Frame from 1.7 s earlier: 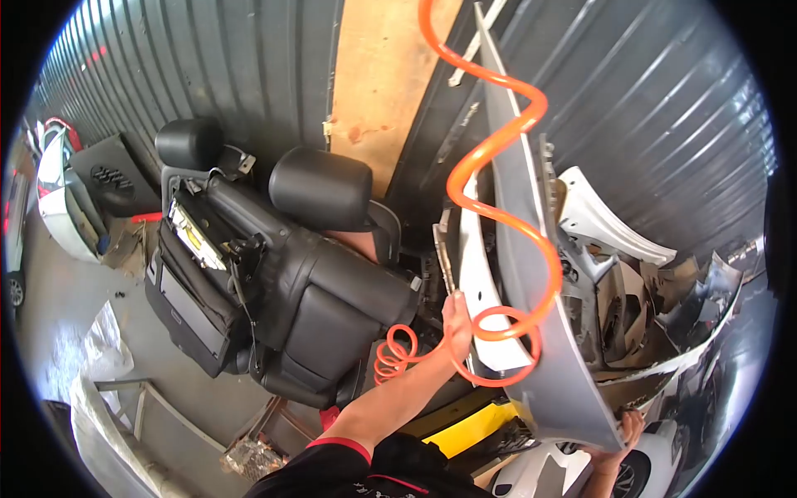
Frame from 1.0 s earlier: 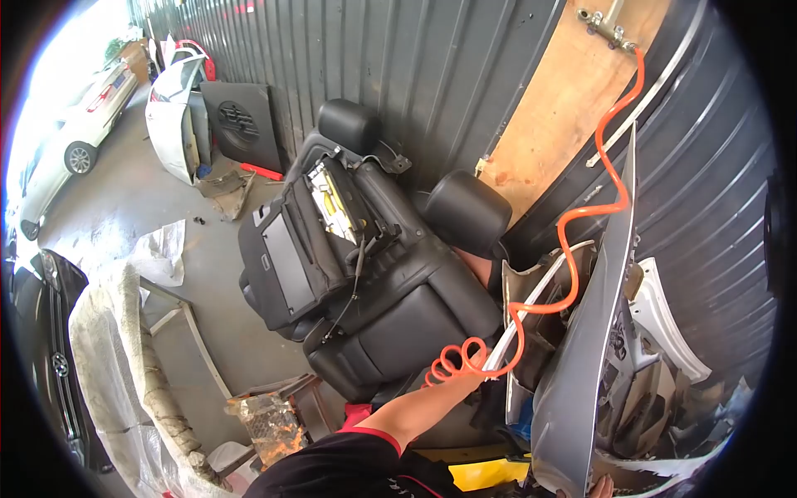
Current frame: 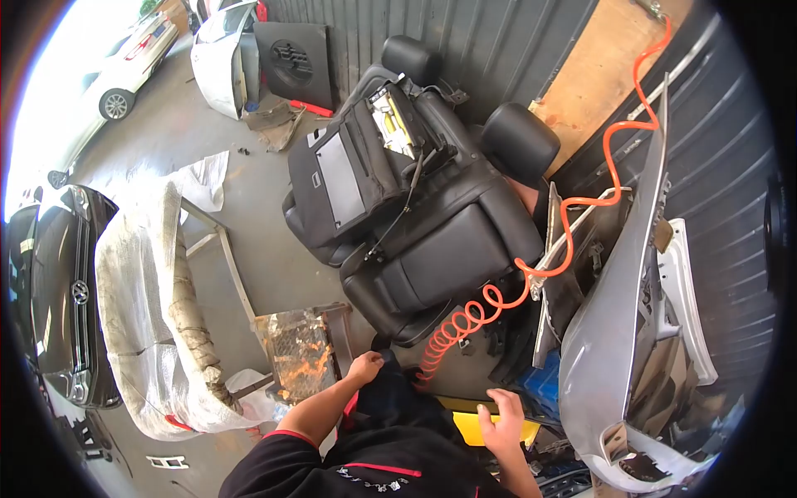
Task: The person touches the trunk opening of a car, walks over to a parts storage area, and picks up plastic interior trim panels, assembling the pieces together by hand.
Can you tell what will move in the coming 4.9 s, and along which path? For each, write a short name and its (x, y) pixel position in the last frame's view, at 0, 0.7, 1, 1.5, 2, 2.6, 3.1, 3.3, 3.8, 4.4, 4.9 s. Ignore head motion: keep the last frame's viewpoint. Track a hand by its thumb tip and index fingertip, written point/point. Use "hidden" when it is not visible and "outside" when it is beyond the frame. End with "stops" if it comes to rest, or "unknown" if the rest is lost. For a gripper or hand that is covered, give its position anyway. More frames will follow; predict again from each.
black door sill trim with blue strip: hidden hidden hidden hidden (491, 304) (506, 310) (507, 324) (505, 334) (482, 357) (472, 356) (473, 355)
orange coiled air hose: (504, 299) (504, 299) (504, 299) (504, 299) (474, 293) (449, 293) (459, 310) (472, 321) (464, 327) (460, 323) (468, 325)
left hand: (383, 360)/(379, 356) (365, 359)/(362, 357) (370, 371)/(367, 369) (416, 375)/(415, 359) (459, 310)/(461, 291) (435, 288)/(432, 273) (453, 304)/(457, 291) (464, 311)/(463, 294) (465, 314)/(467, 298) (468, 318)/(469, 304) (476, 351)/(479, 346)
right hand: (484, 408)/(494, 394) (414, 338)/(418, 329) (426, 344)/(430, 341) (464, 368)/(468, 368) (468, 352)/(473, 350) (485, 324)/(501, 325) (482, 335)/(494, 332) (484, 345)/(494, 342) (479, 377)/(473, 362) (476, 393)/(471, 375) (465, 386)/(464, 377)

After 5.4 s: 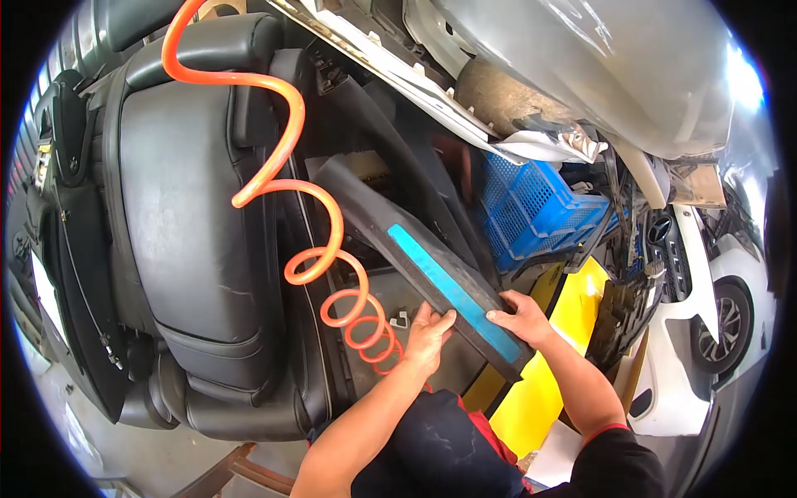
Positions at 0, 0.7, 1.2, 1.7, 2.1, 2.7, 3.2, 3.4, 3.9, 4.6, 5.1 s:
black door sill trim with blue strip: (423, 264) (455, 296) (444, 299) (446, 310) (430, 310) (420, 294) (419, 293) (417, 291) (412, 286) (382, 271) (397, 277)
black plastic trim panels with green clips: (365, 233) (365, 233) (365, 233) (365, 233) (365, 233) (394, 251) (400, 268) (401, 267) (390, 272) (381, 274) (387, 279)
left hand: (454, 309)/(447, 294) (429, 306)/(433, 314) (435, 312)/(431, 314) (412, 331)/(407, 326) (407, 342)/(401, 337) (402, 348)/(397, 345) (404, 346)/(397, 343) stops
right hand: (490, 317)/(496, 301) (516, 315)/(516, 292) (511, 319)/(511, 298) (480, 351)/(485, 339) (448, 314)/(451, 310) (421, 305)/(422, 295) (423, 318)/(426, 307) (413, 315)/(412, 305) (421, 321)/(417, 315) (415, 324)/(416, 307) (428, 329)/(428, 319)

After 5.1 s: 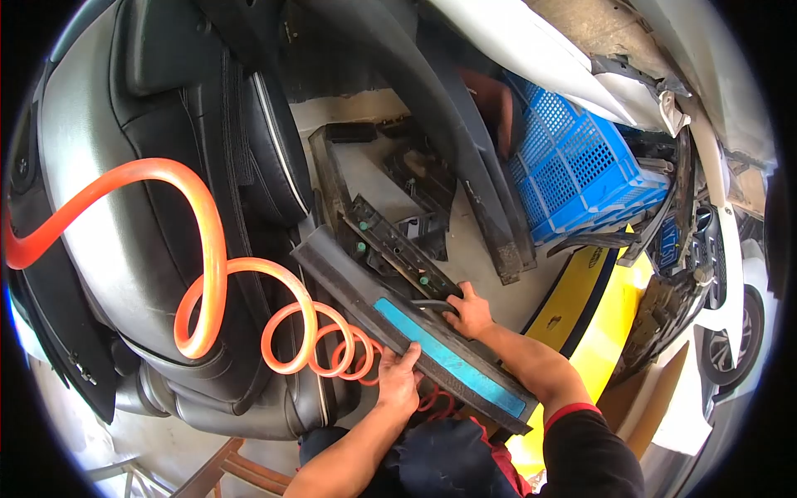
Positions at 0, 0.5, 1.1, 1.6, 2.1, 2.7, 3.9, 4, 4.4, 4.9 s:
black door sill trim with blue strip: (408, 327) (408, 326) (415, 288) (402, 286) (397, 284) (401, 287) (422, 311) (428, 324) (482, 426) hidden
black plastic trim panels with green clips: (401, 253) (405, 267) (431, 247) (431, 247) (431, 247) (433, 255) (448, 257) (456, 268) (554, 339) hidden
left hand: (418, 345)/(411, 338) (418, 344)/(413, 336) (423, 309)/(415, 302) (408, 289)/(399, 291) (398, 282)/(399, 285) (399, 286)/(407, 286) (406, 279)/(423, 286) (414, 297)/(431, 302) (478, 405)/(492, 393) unknown
right hand: (448, 316)/(449, 303) (458, 323)/(456, 307) (462, 253)/(468, 260) (451, 251)/(457, 263) (446, 247)/(463, 222) (451, 278)/(451, 275) (457, 265)/(453, 267) (466, 278)/(461, 277) (553, 355)/(539, 334) unknown

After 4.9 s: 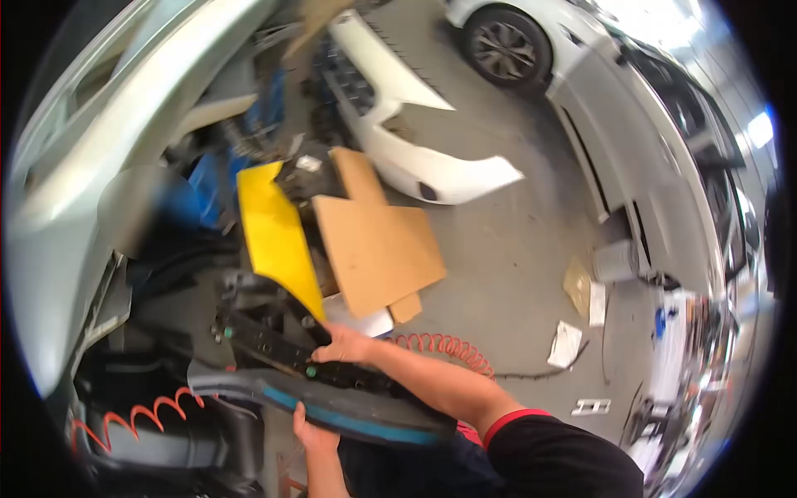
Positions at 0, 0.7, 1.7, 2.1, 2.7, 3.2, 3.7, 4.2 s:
black door sill trim with blue strip: (318, 408) (509, 402) (643, 390) (653, 341) (669, 329) (677, 312) (687, 322) (690, 348)
black plastic trim panels with green clips: (293, 349) (615, 340) (681, 374) (674, 337) (681, 323) (691, 308) (698, 322) (699, 352)
left hand: (296, 402)/(311, 386) (513, 385)/(506, 383) (652, 379)/(642, 384) (658, 339)/(649, 345) (672, 328)/(665, 334) (680, 318)/(674, 322) (690, 323)/(685, 327) (692, 349)/(688, 354)
right hand: (311, 356)/(302, 325) (584, 367)/(572, 335) (663, 385)/(660, 370) (663, 349)/(659, 343) (674, 338)/(671, 333) (686, 323)/(683, 318) (696, 332)/(694, 330) (697, 360)/(696, 360)

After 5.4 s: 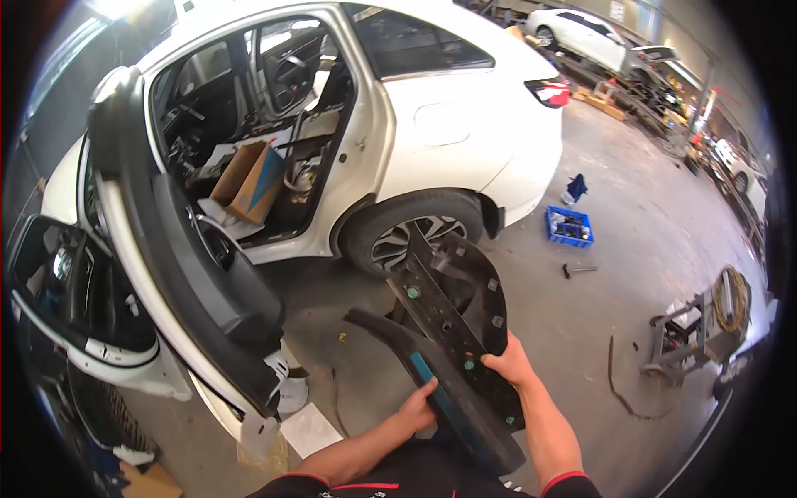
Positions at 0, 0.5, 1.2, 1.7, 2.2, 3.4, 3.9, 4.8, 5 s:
black door sill trim with blue strip: (432, 380) (384, 312) (440, 315) (413, 326) (413, 330) (439, 357) (436, 443) outside outside
black plastic trim panels with green clips: (455, 324) (366, 287) (416, 289) (424, 279) (376, 296) (421, 344) (435, 376) (359, 495) outside
left hand: (439, 379)/(454, 379) (398, 308)/(411, 296) (402, 296)/(419, 288) (396, 313)/(408, 303) (402, 310)/(413, 303) (433, 333)/(450, 323) (440, 417)/(447, 410) outside outside
right hand: (486, 358)/(488, 330) (457, 313)/(450, 282) (475, 263)/(466, 245) (468, 271)/(458, 255) (462, 315)/(451, 297) (487, 324)/(471, 298) (476, 387)/(458, 375) outside outside

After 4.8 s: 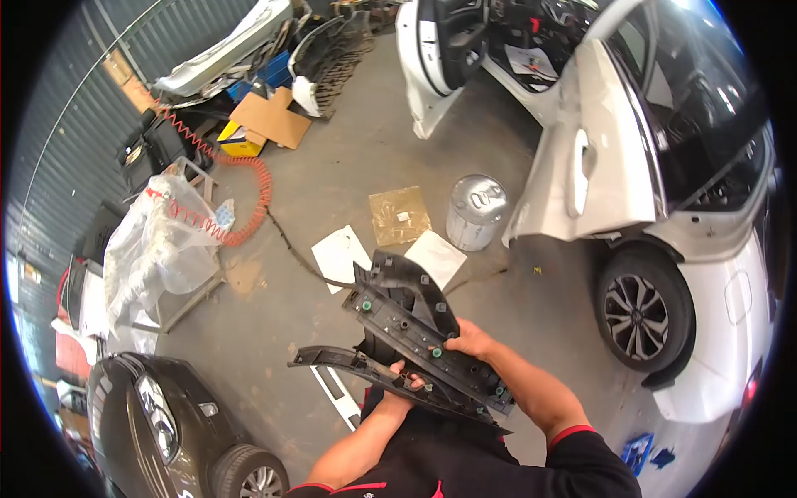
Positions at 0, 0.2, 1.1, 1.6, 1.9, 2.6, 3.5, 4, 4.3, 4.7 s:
black door sill trim with blue strip: (392, 380) (357, 369) (260, 275) (285, 240) (333, 234) (337, 225) hidden hidden hidden hidden
black plastic trim panels with green clips: (413, 326) (382, 326) (332, 255) (363, 252) (394, 247) (403, 255) (403, 255) hidden hidden hidden
left hand: (401, 360)/(412, 359) (363, 351)/(376, 344) (258, 267)/(266, 260) (269, 224)/(281, 229) (323, 221)/(329, 230) (288, 244)/(293, 251) (199, 189)/(201, 192) (192, 179)/(193, 183) (178, 148)/(179, 149) (197, 124)/(198, 125)
right hand: (445, 348)/(432, 325) (400, 335)/(385, 314) (309, 231)/(312, 226) (355, 222)/(358, 222) (378, 228)/(381, 224) (371, 262)/(386, 267) (285, 134)/(287, 136) (222, 120)/(224, 120) (222, 124)/(225, 125) (215, 128)/(216, 128)

